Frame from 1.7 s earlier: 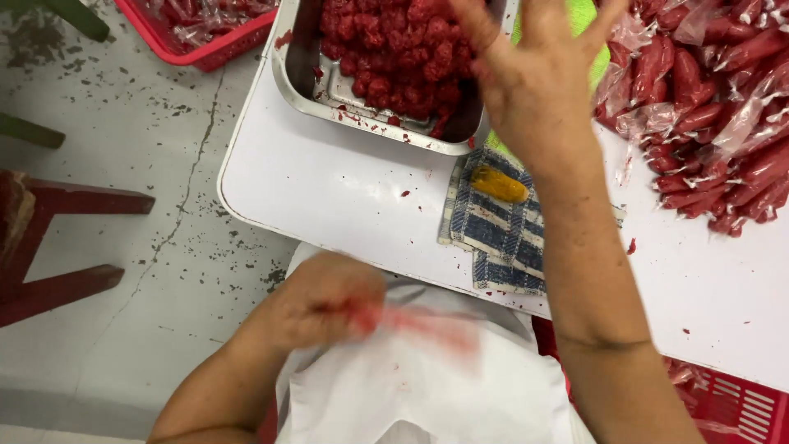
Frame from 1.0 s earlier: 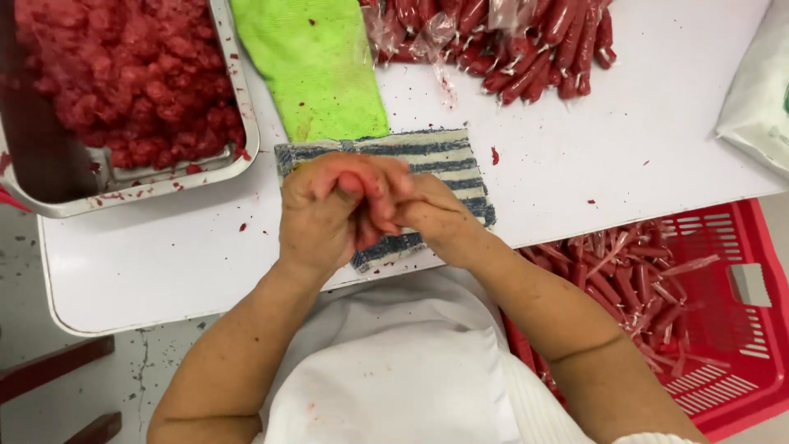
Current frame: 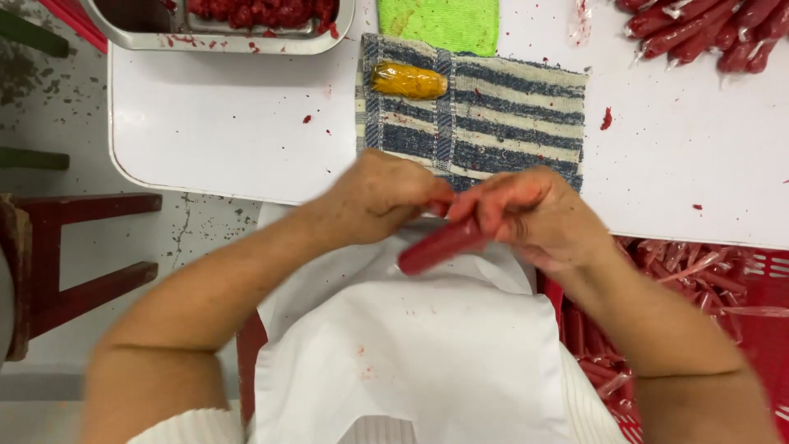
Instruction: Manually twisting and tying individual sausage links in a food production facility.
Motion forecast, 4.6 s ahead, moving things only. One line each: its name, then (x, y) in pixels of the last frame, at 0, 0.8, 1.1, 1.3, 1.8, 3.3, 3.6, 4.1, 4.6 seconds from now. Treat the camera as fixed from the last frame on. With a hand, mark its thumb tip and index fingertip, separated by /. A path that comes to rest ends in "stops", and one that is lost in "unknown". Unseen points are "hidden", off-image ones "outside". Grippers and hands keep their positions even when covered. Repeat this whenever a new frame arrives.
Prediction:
red sausage in clear casing: (441, 245) (474, 174) (469, 174) (471, 142) (450, 150) (653, 256) hidden hidden hidden
red sausage in clear casing: hidden hidden hidden hidden hidden hidden outside (673, 88) (465, 161)
left hand: (444, 203)/(448, 203) (471, 160)/(453, 182) (477, 206)/(458, 160) (472, 190)/(461, 165) (450, 153)/(440, 149) (549, 186)/(573, 166) (514, 179)/(543, 169) (571, 138)/(574, 75) (479, 173)/(460, 170)
right hand: (487, 234)/(483, 232) (482, 155)/(466, 171) (475, 165)/(463, 175) (476, 161)/(472, 138) (457, 146)/(453, 138) (644, 237)/(631, 238) outside (669, 102)/(695, 56) (494, 138)/(515, 118)

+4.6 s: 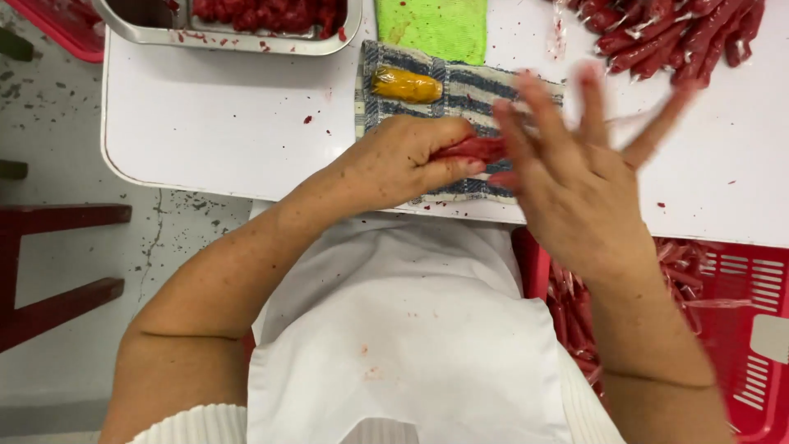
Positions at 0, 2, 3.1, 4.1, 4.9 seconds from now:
red sausage in clear casing: (464, 152) (212, 224) (441, 149) (468, 137) (464, 170)
left hand: (478, 162)/(458, 161) (226, 226)/(242, 221) (461, 95)/(458, 104) (444, 163)/(453, 213) (423, 205)/(422, 218)

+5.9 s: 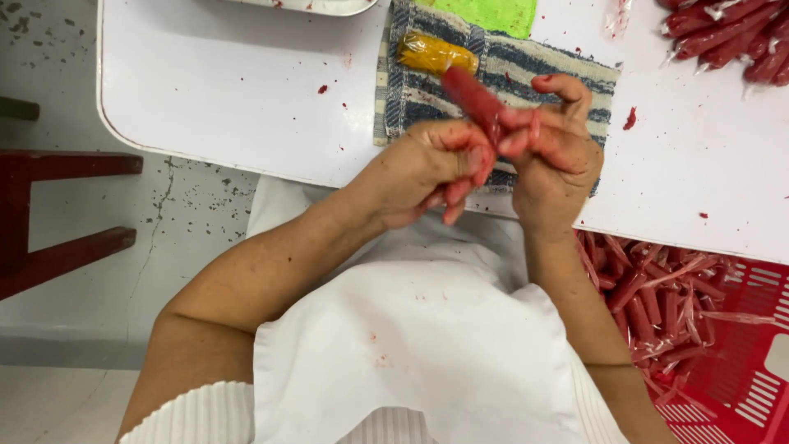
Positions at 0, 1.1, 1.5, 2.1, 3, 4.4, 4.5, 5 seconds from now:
red sausage in clear casing: (475, 101) (465, 174) (430, 165) (404, 180) (248, 184) (485, 142) (476, 169) (479, 112)
left hand: (491, 154)/(481, 172) (488, 184)/(491, 186) (453, 171)/(423, 183) (422, 201)/(387, 199) (274, 189)/(272, 204) (440, 209)/(445, 225) (441, 227)/(438, 238) (511, 155)/(519, 176)
right hand: (506, 131)/(502, 139) (493, 155)/(490, 125) (460, 146)/(472, 161) (460, 157)/(464, 136) outside (455, 199)/(441, 191) (479, 224)/(455, 225) (533, 135)/(529, 136)

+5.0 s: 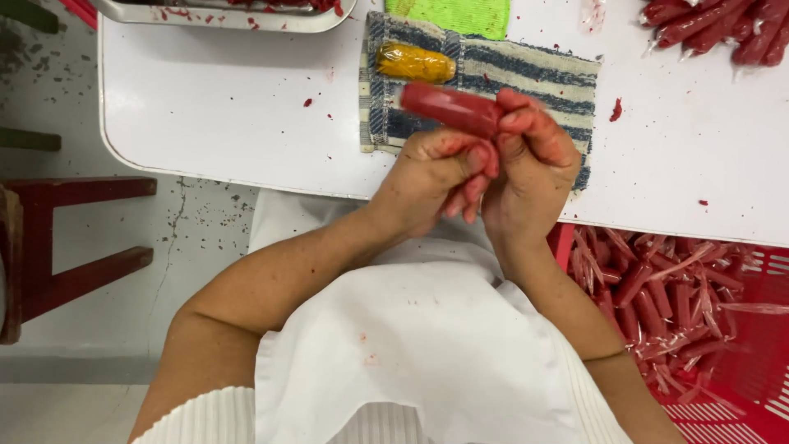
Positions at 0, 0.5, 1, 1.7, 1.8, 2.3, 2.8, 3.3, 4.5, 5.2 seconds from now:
red sausage in clear casing: (451, 109) (487, 128) (477, 151) (461, 143) (473, 141) (459, 203) hidden hidden hidden hidden
red sausage in clear casing: hidden hidden hidden hidden hidden hidden hidden outside (459, 156) (407, 189)
left hand: (487, 148)/(497, 168) (468, 158)/(456, 175) (484, 186)/(453, 159) (461, 180)/(449, 127) (456, 154)/(445, 99) (427, 154)/(436, 150) (517, 131)/(540, 121) (484, 147)/(494, 138) (471, 169)/(454, 172) (424, 203)/(386, 212)
right hand: (504, 126)/(501, 128) (475, 129)/(477, 164) (483, 175)/(467, 151) (462, 139)/(475, 123) (457, 142)/(501, 110) (466, 194)/(442, 166) (751, 211)/(742, 190) outside (577, 139)/(592, 83) (441, 153)/(456, 182)

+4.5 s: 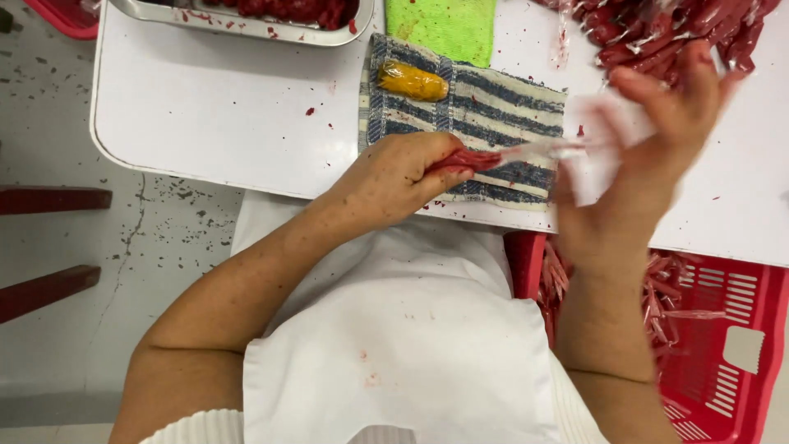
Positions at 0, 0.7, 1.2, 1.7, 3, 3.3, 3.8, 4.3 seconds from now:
red sausage in clear casing: (456, 160) (410, 187) (361, 170) (180, 239) (476, 152) (433, 157) (428, 208) (453, 135)
left hand: (468, 171)/(451, 175) (428, 198)/(392, 207) (374, 187)/(349, 182) (204, 245)/(224, 238) (439, 123)/(456, 126) (395, 193)/(408, 212) (444, 190)/(452, 191) (456, 152)/(449, 175)
right hand: (565, 141)/(579, 94) (442, 156)/(453, 183) (377, 132)/(398, 145) outside (482, 142)/(472, 164) (397, 198)/(398, 183) (476, 198)/(472, 193) (470, 152)/(459, 165)

